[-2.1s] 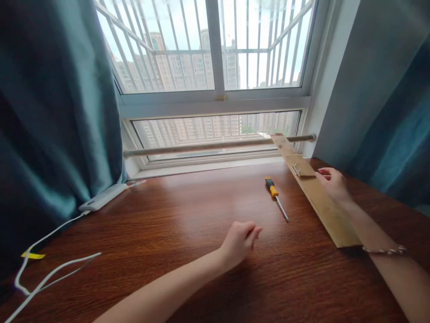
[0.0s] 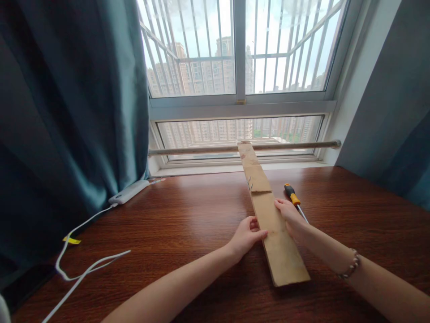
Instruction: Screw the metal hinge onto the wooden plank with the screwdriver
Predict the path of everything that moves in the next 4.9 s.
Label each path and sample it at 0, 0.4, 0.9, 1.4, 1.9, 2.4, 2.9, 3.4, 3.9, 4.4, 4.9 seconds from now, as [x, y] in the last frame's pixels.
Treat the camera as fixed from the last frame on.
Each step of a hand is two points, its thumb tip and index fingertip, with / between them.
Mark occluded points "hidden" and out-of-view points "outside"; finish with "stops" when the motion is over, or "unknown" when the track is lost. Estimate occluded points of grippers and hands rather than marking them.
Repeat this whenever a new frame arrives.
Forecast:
black and yellow screwdriver: [294, 199] [294, 199] [294, 199] [295, 201] [297, 166] [274, 164] [274, 164] [271, 162] [272, 165] [272, 166] [268, 164]
small square wood piece: [259, 184] [261, 186] [247, 184] [235, 183] stops
left hand: [272, 233]/[265, 222] [264, 199]/[254, 181] [256, 187]/[249, 179] [245, 185]/[242, 182] stops

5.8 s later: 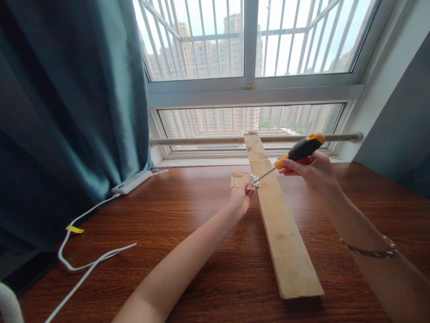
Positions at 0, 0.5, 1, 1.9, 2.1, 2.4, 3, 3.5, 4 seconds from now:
black and yellow screwdriver: [285, 160] [294, 184] [288, 193] [292, 215] stops
right hand: [280, 160]/[287, 158] [287, 178]/[292, 184] [283, 188]/[288, 189] [267, 172]/[267, 174] [252, 178]/[252, 176] [251, 177]/[251, 177] [265, 162]/[266, 165] [254, 185]/[254, 183] [252, 184]/[253, 183]

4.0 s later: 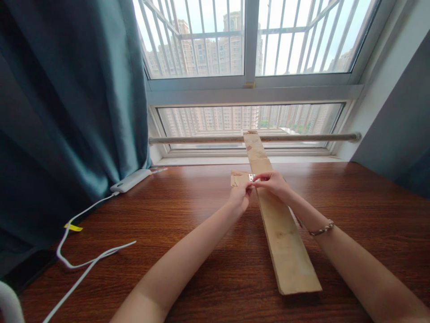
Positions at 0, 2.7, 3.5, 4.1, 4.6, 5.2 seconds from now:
black and yellow screwdriver: [298, 218] [298, 218] [286, 193] [302, 166] [297, 154] [292, 153]
small square wood piece: [239, 179] [178, 200] stops
left hand: [253, 183]/[250, 180] [182, 201]/[176, 200] [245, 176]/[250, 181] [254, 174]/[257, 179] [257, 181]/[257, 180] [257, 181]/[256, 179]
right hand: [252, 183]/[253, 181] [196, 182]/[192, 174] [280, 190]/[283, 187] [296, 163]/[299, 168] [291, 151]/[294, 153] [284, 154]/[287, 153]

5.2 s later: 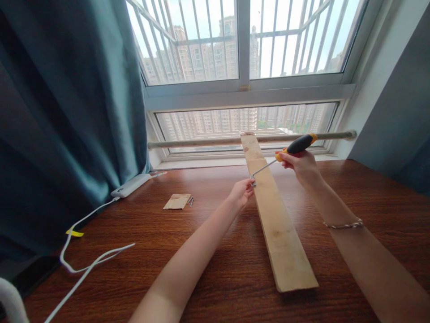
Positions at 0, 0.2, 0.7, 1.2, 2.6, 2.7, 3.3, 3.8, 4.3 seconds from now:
right hand: [278, 154]/[282, 153] [277, 159]/[279, 154] [277, 152]/[283, 154] [272, 156]/[279, 156] [271, 159]/[281, 156] [271, 159]/[279, 158] [277, 155]/[290, 152] [277, 155]/[290, 152] [277, 152]/[294, 152]

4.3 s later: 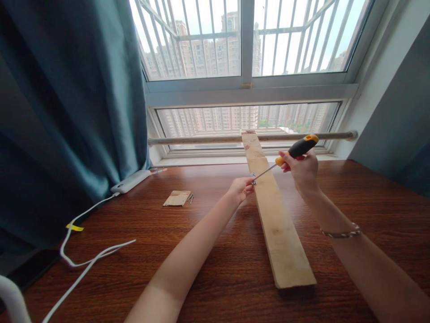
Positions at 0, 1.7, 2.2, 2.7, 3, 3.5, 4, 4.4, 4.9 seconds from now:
black and yellow screwdriver: [285, 157] [286, 203] stops
right hand: [279, 150]/[296, 151] [263, 172]/[263, 172] [254, 173]/[254, 174] [254, 172]/[254, 173] [254, 173]/[253, 173] [262, 167]/[260, 169] [256, 182]/[255, 182] [255, 181]/[255, 182] [266, 165]/[269, 169]

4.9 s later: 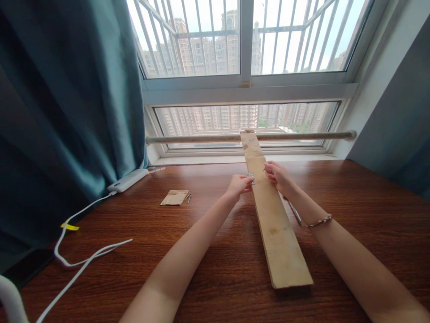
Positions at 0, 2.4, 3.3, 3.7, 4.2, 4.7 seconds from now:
small metal hinge: [250, 177] [174, 195] [175, 200] [176, 199] [175, 201] [172, 202]
pair of small screws: [265, 168] [190, 199] stops
left hand: [256, 179]/[254, 181] [174, 195]/[176, 191] [170, 197]/[171, 197] [172, 198]/[173, 197] [175, 197]/[175, 191] [216, 214]/[219, 208]
right hand: [264, 165]/[267, 169] [194, 199]/[189, 195] [194, 200]/[187, 199] [193, 201]/[186, 199] [183, 187]/[176, 181] [281, 201]/[277, 192]

